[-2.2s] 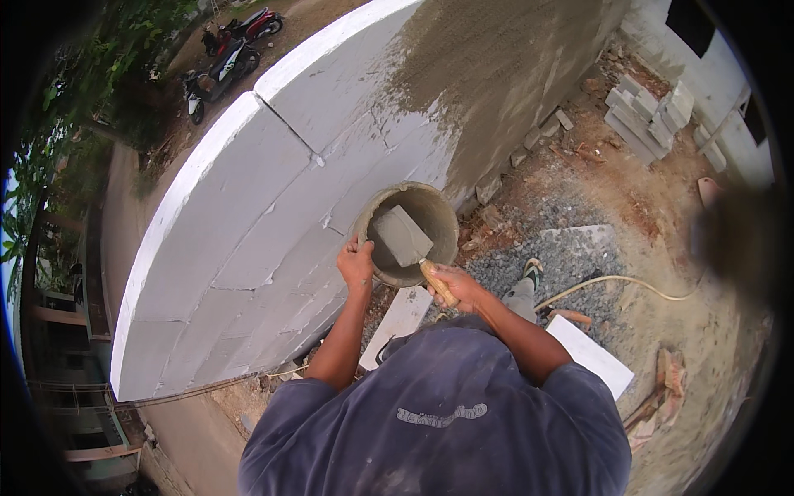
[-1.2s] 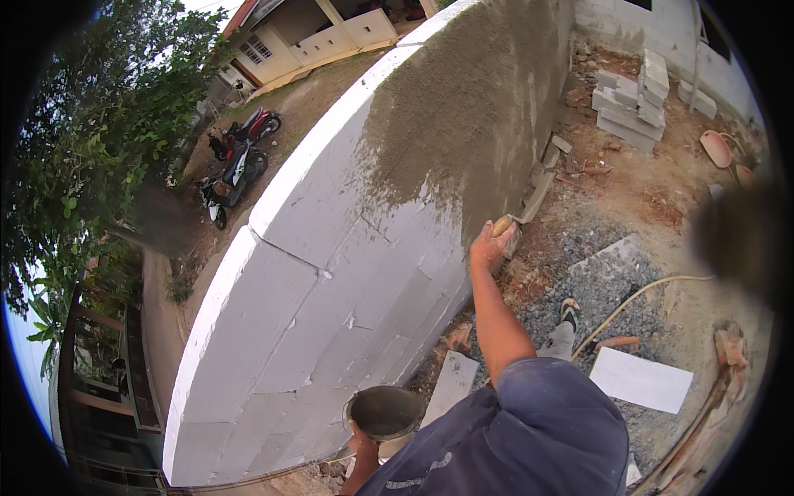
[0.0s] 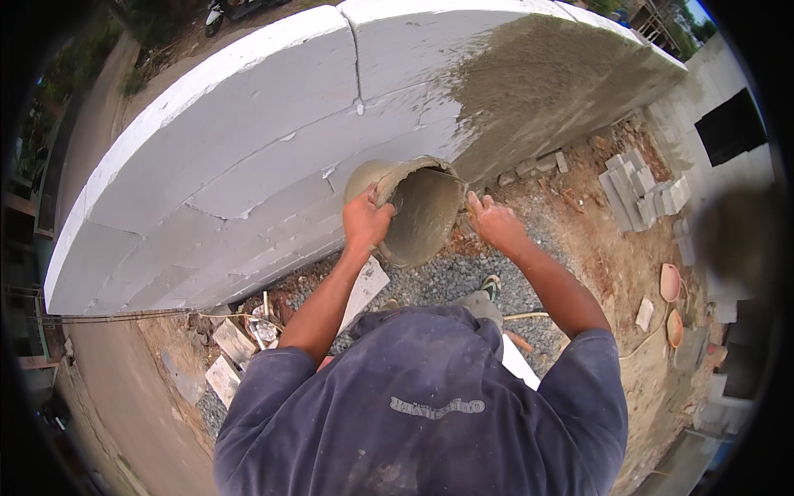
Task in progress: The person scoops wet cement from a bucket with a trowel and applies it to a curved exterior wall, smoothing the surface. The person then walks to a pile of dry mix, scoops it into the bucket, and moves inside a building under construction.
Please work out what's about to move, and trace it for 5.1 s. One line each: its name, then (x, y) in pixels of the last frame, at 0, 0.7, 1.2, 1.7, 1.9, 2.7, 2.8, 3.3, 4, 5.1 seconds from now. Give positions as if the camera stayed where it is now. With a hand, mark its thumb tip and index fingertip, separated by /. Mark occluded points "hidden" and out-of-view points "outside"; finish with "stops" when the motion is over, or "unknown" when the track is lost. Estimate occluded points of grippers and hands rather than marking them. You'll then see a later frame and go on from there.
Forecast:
cement-coated bucket: (409, 208) (398, 220) (380, 216) (301, 290) (295, 302) (384, 234) (397, 224) (412, 226) (414, 235) (329, 266)
trowel with wooden handle: (459, 188) (392, 260) (410, 233) (627, 174) (622, 171) (434, 228) (438, 217) (419, 245) (408, 255) (533, 189)
left hand: (387, 207)/(374, 186) (374, 218)/(368, 195) (315, 205)/(331, 214) (270, 278)/(285, 296) (260, 291)/(276, 307) (351, 236)/(346, 236) (367, 225)/(359, 224) (385, 216)/(379, 194) (422, 207)/(415, 197) (298, 242)/(299, 260)
right hand: (474, 219)/(475, 198) (397, 262)/(394, 265) (422, 250)/(410, 252) (603, 178)/(606, 175) (577, 137)/(592, 149) (453, 258)/(455, 238) (458, 246)/(461, 229) (431, 266)/(437, 251) (411, 271)/(412, 264) (529, 219)/(524, 208)

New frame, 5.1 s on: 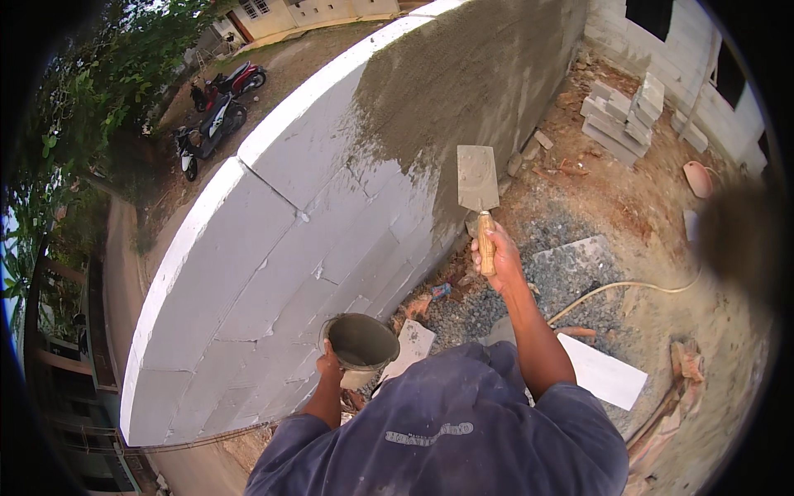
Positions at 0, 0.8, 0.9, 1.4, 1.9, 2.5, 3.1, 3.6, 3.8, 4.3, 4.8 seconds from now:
cement-coated bucket: (361, 347) (370, 361) (374, 351) (410, 285) (410, 280) (417, 279) (382, 317) (342, 379) (345, 386) (383, 322) (397, 283)
trowel with wooden handle: (481, 202) (413, 266) (422, 278) (447, 261) (448, 259) (419, 310) (498, 226) (515, 155) (344, 262) (452, 267) (448, 273)
left hand: (325, 337)/(334, 351) (349, 363)/(349, 374) (354, 358)/(352, 368) (381, 287)/(374, 296) (389, 276)/(380, 279) (395, 283)/(383, 270) (335, 310)/(347, 322) (314, 371)/(327, 387) (313, 381)/(327, 397) (347, 334)/(362, 337) (358, 289)/(364, 290)
right hand: (490, 232)/(484, 224) (420, 306)/(425, 279) (434, 316)/(437, 290) (478, 288)/(471, 263) (467, 286)/(463, 266) (421, 311)/(416, 310) (509, 250)/(501, 246) (468, 179)/(488, 174) (352, 286)/(355, 259) (472, 297)/(470, 277) (462, 296)/(466, 281)

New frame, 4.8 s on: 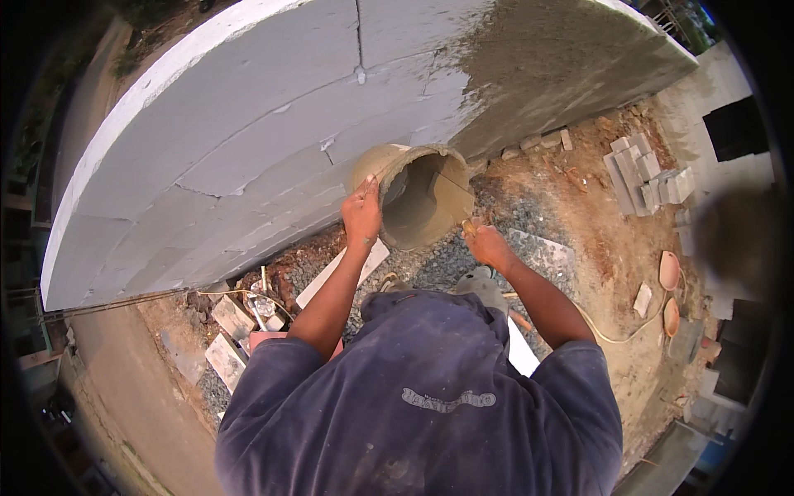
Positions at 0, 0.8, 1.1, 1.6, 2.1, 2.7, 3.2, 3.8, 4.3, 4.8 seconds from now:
cement-coated bucket: (416, 195) (414, 182) (367, 217) (285, 278) (311, 249) (397, 207) (392, 190) (408, 191) (426, 192) (434, 187)
trowel with wooden handle: (459, 208) (411, 209) (515, 196) (645, 288) (384, 209) (609, 343) (577, 284) (535, 282) (490, 254) (466, 232)
left hand: (373, 182)/(373, 185) (354, 198)/(367, 189) (320, 215)/(334, 214) (265, 264)/(277, 267) (274, 268)/(286, 269) (364, 204)/(373, 217) (380, 190)/(377, 205) (395, 191)/(390, 206) (413, 191)/(404, 205) (418, 184)/(407, 194)
right hand: (463, 236)/(471, 225) (426, 214)/(411, 222) (526, 215)/(509, 213) (643, 233)/(639, 253) (390, 232)/(396, 212) (603, 313)/(596, 317) (554, 267)/(548, 268) (505, 256)/(501, 257) (499, 250)/(493, 251) (483, 241)/(477, 242)

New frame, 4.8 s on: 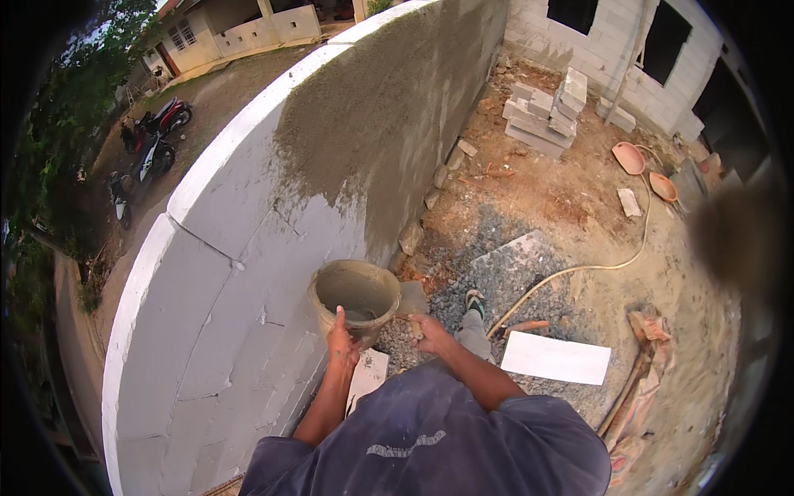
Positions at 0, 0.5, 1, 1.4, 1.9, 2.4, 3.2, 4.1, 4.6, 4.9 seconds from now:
cement-coated bucket: (356, 299) (351, 296) (360, 307) (355, 310) (367, 318) (371, 317) (365, 307) (361, 282) (321, 371) (311, 415)
trowel with wooden handle: (413, 309) (459, 292) (430, 327) (451, 293) (400, 313) (378, 327) (382, 326) (363, 302) (530, 168) (600, 187)
left hand: (337, 308)/(344, 315) (324, 310)/(335, 317) (312, 314)/(327, 316) (304, 314)/(321, 318) (345, 317)/(346, 330) (336, 319)/(339, 323) (320, 309)/(335, 322) (314, 302)/(330, 296) (289, 380)/(303, 378) (287, 412)/(303, 410)
right hand: (432, 305)/(428, 310) (454, 299)/(448, 306) (433, 314)/(432, 318) (451, 313)/(451, 313) (402, 329)/(402, 327) (398, 344)/(390, 322) (402, 332)/(400, 315) (391, 313)/(374, 324) (527, 208)/(516, 205) (544, 168)/(565, 179)

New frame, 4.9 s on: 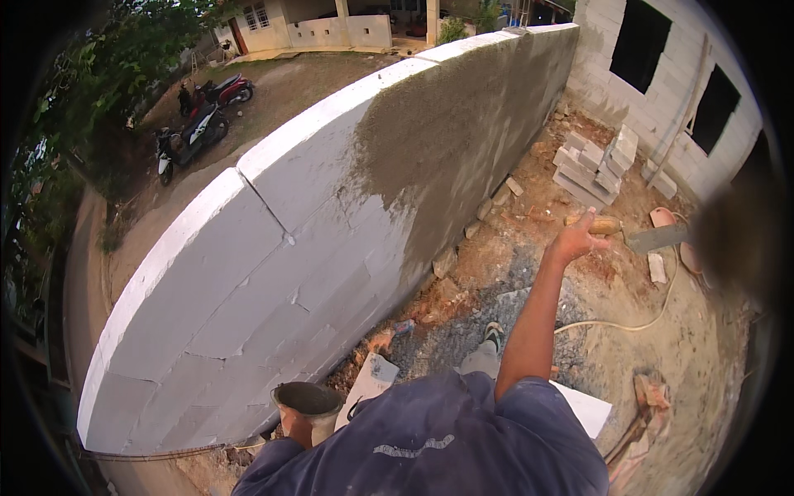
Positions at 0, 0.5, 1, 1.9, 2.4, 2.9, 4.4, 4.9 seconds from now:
cement-coated bucket: (309, 407) (321, 391) (329, 389) (401, 280) (488, 247) (501, 268) (543, 277) (592, 251)
trowel with wooden handle: (633, 234) (343, 307) (545, 395) (552, 391) (635, 396) (586, 434) (679, 372) (671, 367)
left hand: (286, 397)/(302, 400) (291, 401)/(307, 403) (297, 388)/(312, 393) (369, 263)/(380, 280) (466, 224)/(465, 241) (489, 235)/(483, 251) (539, 258)/(531, 276) (589, 230)/(581, 242)
right hand: (588, 209)/(603, 223) (375, 343)/(378, 320) (534, 393)/(532, 392) (544, 394)/(539, 402) (612, 393)/(619, 397) (571, 420)/(566, 418) (665, 373)/(660, 373) (662, 369)/(657, 370)

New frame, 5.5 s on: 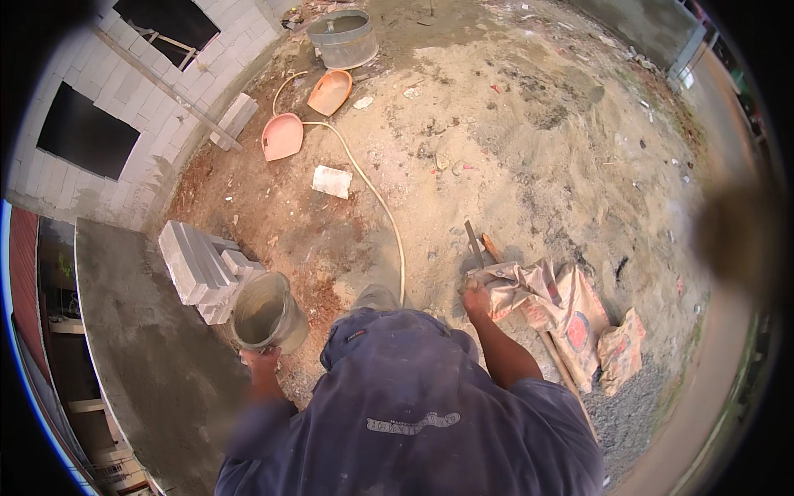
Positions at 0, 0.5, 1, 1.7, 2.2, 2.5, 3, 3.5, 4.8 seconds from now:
cement-coated bucket: (268, 314) (336, 285) (345, 157) (389, 120) (385, 58) (384, 25) (402, 25) (399, 18) (405, 21)
trowel with wooden handle: (475, 255) (518, 225) (521, 143) (501, 43) (498, 35) (497, 36) outside outside outside
left hand: (241, 349)/(257, 343) (298, 284)/(310, 289) (322, 173)/(333, 182) (395, 124)/(380, 130) (371, 58)/(375, 68) (375, 25)/(377, 34) (390, 21)/(395, 31) (391, 15)/(395, 23) (409, 21)/(414, 27)
right hand: (460, 289)/(473, 283) (495, 241)/(503, 245) (510, 156)/(513, 159) (496, 53)/(499, 54) (495, 38)/(498, 42) (497, 38)/(500, 41) outside outside outside

